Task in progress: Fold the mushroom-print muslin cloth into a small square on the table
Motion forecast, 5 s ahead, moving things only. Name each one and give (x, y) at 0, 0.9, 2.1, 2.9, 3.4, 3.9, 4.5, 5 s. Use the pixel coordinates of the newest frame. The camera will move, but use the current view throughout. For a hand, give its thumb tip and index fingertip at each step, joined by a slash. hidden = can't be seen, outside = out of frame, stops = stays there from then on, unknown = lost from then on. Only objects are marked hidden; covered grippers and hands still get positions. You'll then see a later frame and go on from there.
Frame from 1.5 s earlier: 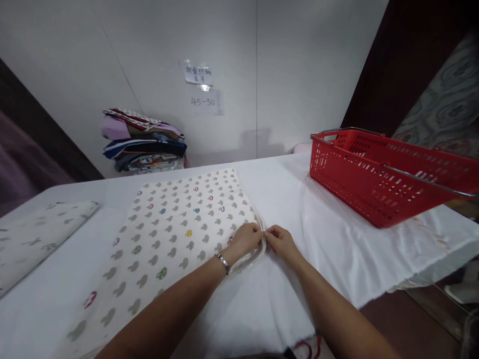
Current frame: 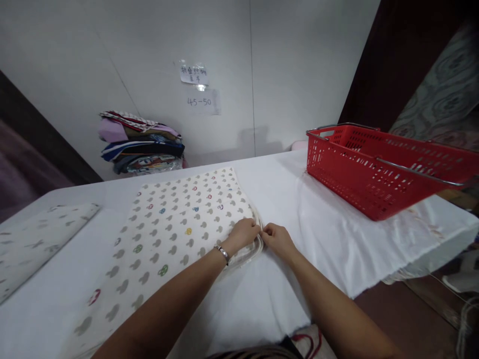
mushroom-print muslin cloth: (180, 228) (180, 228) (181, 229) (177, 232) (176, 234) (179, 237) stops

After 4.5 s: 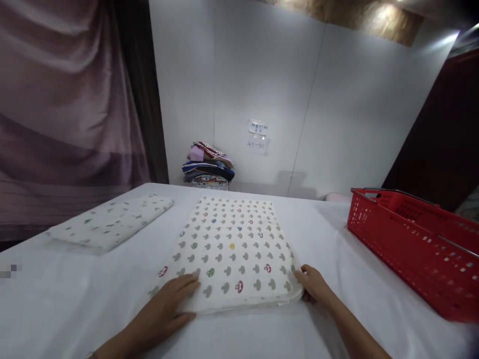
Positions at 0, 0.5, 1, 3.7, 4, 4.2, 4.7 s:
mushroom-print muslin cloth: (232, 245) (229, 247) (222, 250) (219, 209) (246, 158) (253, 186) (247, 237)
left hand: (191, 310)/(201, 284) (155, 307)/(181, 287) (128, 316)/(159, 286) (191, 148)/(185, 152) (181, 114)/(184, 123) (188, 166)/(190, 170) (176, 259)/(180, 262)
right hand: (294, 273)/(296, 276) (294, 272)/(301, 280) (283, 291)/(286, 299) unknown

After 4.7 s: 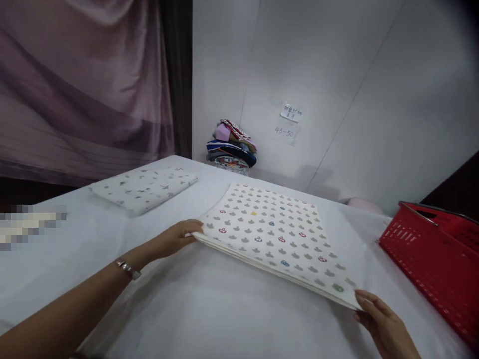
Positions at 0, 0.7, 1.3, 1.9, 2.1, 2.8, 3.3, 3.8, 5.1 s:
left hand: (202, 238)/(204, 241) (200, 263)/(213, 255) (236, 274)/(239, 273) (248, 270)/(251, 274) (252, 278)/(256, 282) stops
right hand: (355, 299)/(355, 294) (345, 308)/(349, 299) (278, 291)/(269, 283) (277, 284)/(270, 283) (276, 283)/(268, 280) (276, 287)/(267, 278) (279, 285)/(269, 283) (280, 286)/(272, 288) (276, 287)/(271, 291)

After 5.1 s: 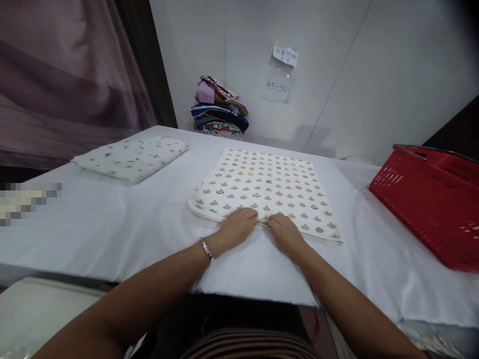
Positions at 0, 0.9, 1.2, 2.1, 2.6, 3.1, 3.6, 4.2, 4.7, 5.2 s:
mushroom-print muslin cloth: (267, 187) (262, 184) stops
right hand: (273, 226)/(268, 230) (271, 225)/(265, 222) (274, 225)/(266, 221) (340, 234)/(344, 243) (335, 236)/(343, 245) (339, 236)/(342, 243) (318, 233)/(312, 232) (317, 232)/(312, 234) (306, 232)/(302, 233) (304, 229)/(298, 231)

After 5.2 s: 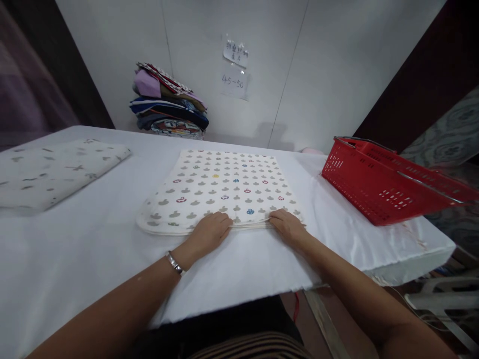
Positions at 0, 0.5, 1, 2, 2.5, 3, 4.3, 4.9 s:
right hand: (274, 223)/(270, 226) (275, 227)/(271, 228) (263, 225)/(259, 228) (271, 228)/(263, 226) (273, 227)/(266, 223) (273, 226)/(269, 230) (274, 228)/(266, 226) (275, 226)/(265, 223)

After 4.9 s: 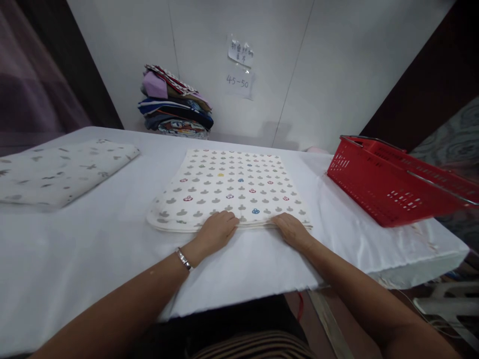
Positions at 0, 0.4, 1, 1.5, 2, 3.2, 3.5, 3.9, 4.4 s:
left hand: (235, 226)/(236, 228) (256, 222)/(258, 226) (263, 222)/(263, 226) (261, 222)/(263, 226) (256, 224)/(260, 230) (258, 225)/(261, 229) (260, 226)/(262, 233) (261, 225)/(263, 229) (262, 225)/(265, 226)
right hand: (280, 225)/(270, 222) (278, 225)/(270, 222) (294, 226)/(288, 221) (298, 225)/(292, 223) (298, 229)/(292, 226) (302, 227)/(295, 224) (302, 229)/(294, 225) (300, 229)/(291, 221) (304, 226)/(295, 217)

